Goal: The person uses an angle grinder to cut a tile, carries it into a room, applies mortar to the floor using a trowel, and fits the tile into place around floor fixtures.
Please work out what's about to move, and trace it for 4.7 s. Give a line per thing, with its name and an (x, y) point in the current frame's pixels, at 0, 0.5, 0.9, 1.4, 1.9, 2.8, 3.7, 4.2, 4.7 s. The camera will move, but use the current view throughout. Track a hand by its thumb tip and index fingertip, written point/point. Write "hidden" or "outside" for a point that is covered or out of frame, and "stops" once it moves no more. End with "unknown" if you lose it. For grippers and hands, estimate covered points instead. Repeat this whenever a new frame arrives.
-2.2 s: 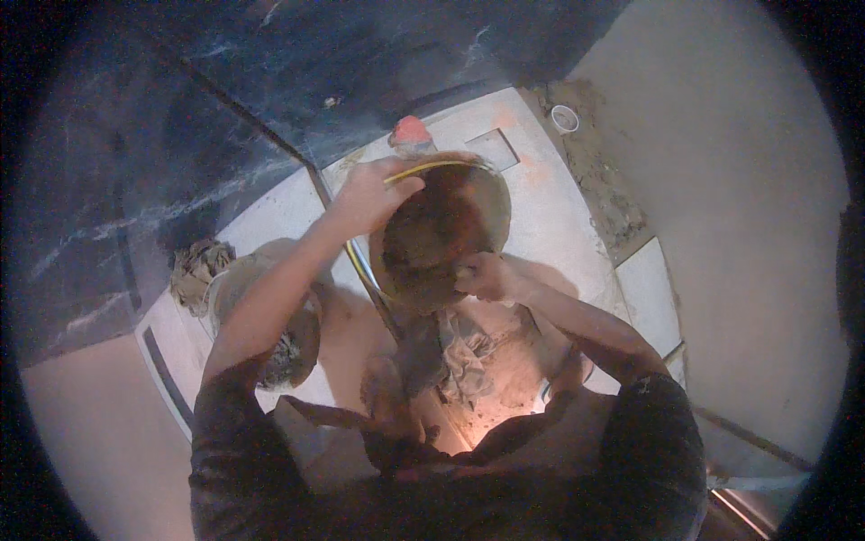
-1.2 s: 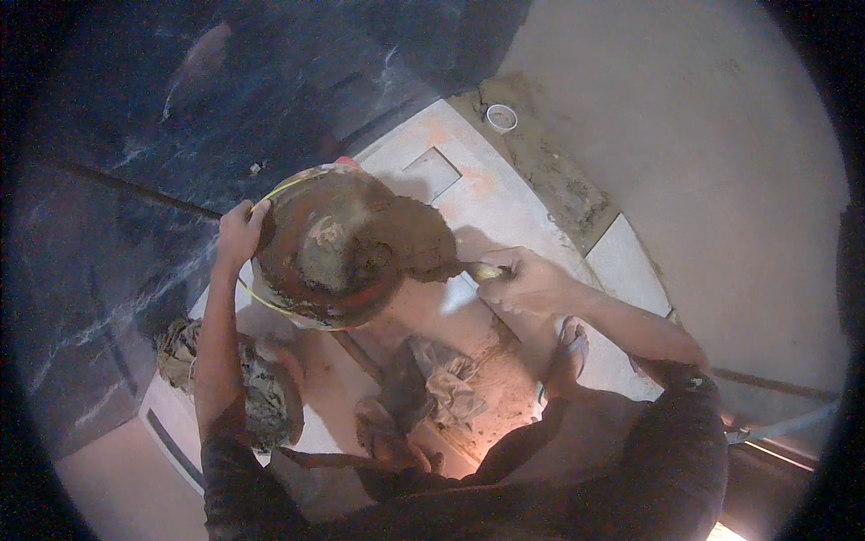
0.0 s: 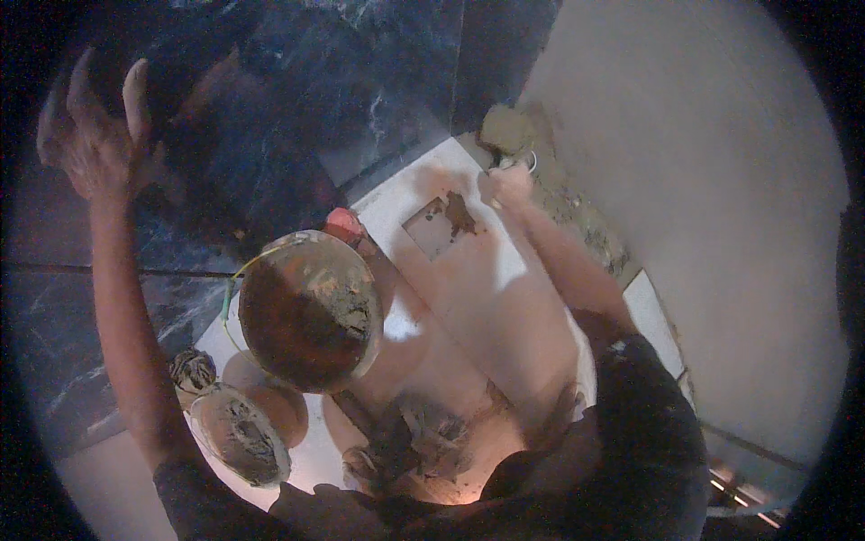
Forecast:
metal mortar trowel: (506, 143) (501, 155) (504, 158) (512, 158) (517, 159) (517, 161) (488, 139) (514, 134) (511, 131)
right hand: (496, 170)/(505, 176) (471, 174)/(479, 174) (477, 169)/(492, 167) (488, 168)/(493, 170) (493, 172)/(496, 172) (495, 174)/(494, 177) (472, 155)/(477, 157) (497, 143)/(498, 146) (491, 144)/(495, 145)

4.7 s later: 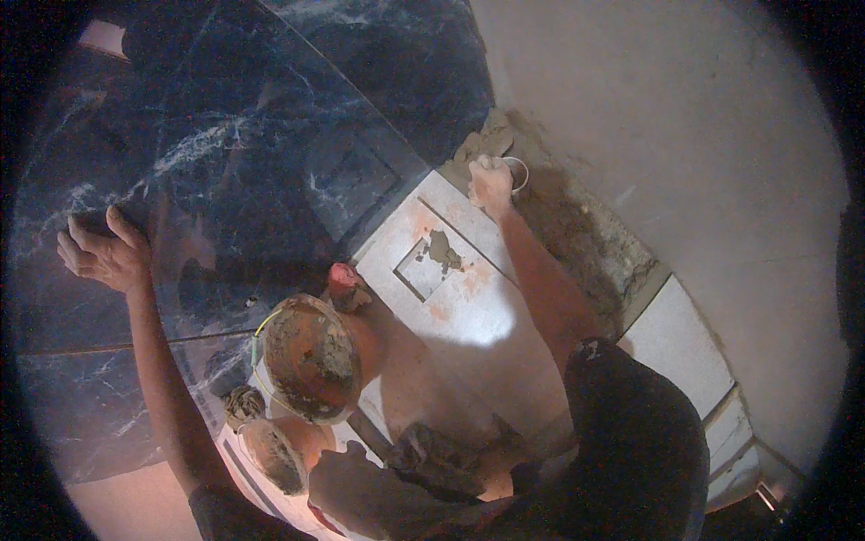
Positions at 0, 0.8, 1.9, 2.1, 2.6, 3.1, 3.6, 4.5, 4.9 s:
metal mortar trowel: (492, 146) (495, 156) (500, 152) (516, 153) (502, 164) (493, 171) (494, 158) (509, 146) (492, 171)
right hand: (474, 166)/(479, 165) (481, 192)/(485, 178) (491, 182)/(501, 170) (508, 179)/(519, 162) (530, 190)/(536, 183) (515, 202)/(511, 194) (517, 169)/(522, 174) (518, 164)/(527, 173) (503, 182)/(510, 195)

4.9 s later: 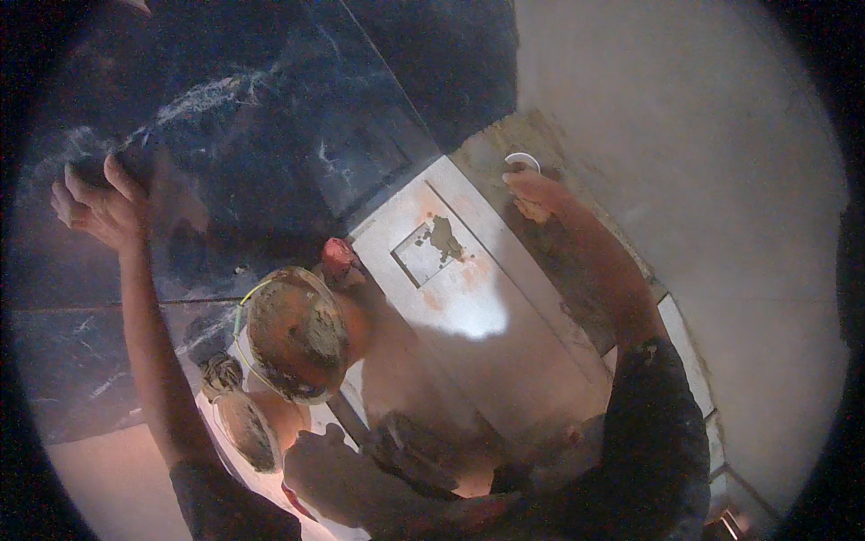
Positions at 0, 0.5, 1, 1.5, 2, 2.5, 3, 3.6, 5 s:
metal mortar trowel: (497, 165) (496, 179) (493, 167) (492, 189) (496, 164) (492, 165) (470, 174) (495, 218) (534, 197)
left hand: (113, 154)/(69, 165) (112, 152)/(67, 165) (116, 149)/(70, 163) (114, 154)/(70, 167) (113, 157)/(69, 170) (119, 154)/(73, 168) (120, 156)/(74, 169) (371, 173)/(342, 159) (503, 218)/(499, 212)
right hand: (507, 177)/(512, 190) (513, 198)/(523, 205) (510, 178)/(516, 176) (523, 207)/(529, 202) (515, 183)/(524, 178) (507, 171)/(511, 179) (495, 194)/(494, 193) (519, 251)/(522, 250) (557, 244)/(555, 238)

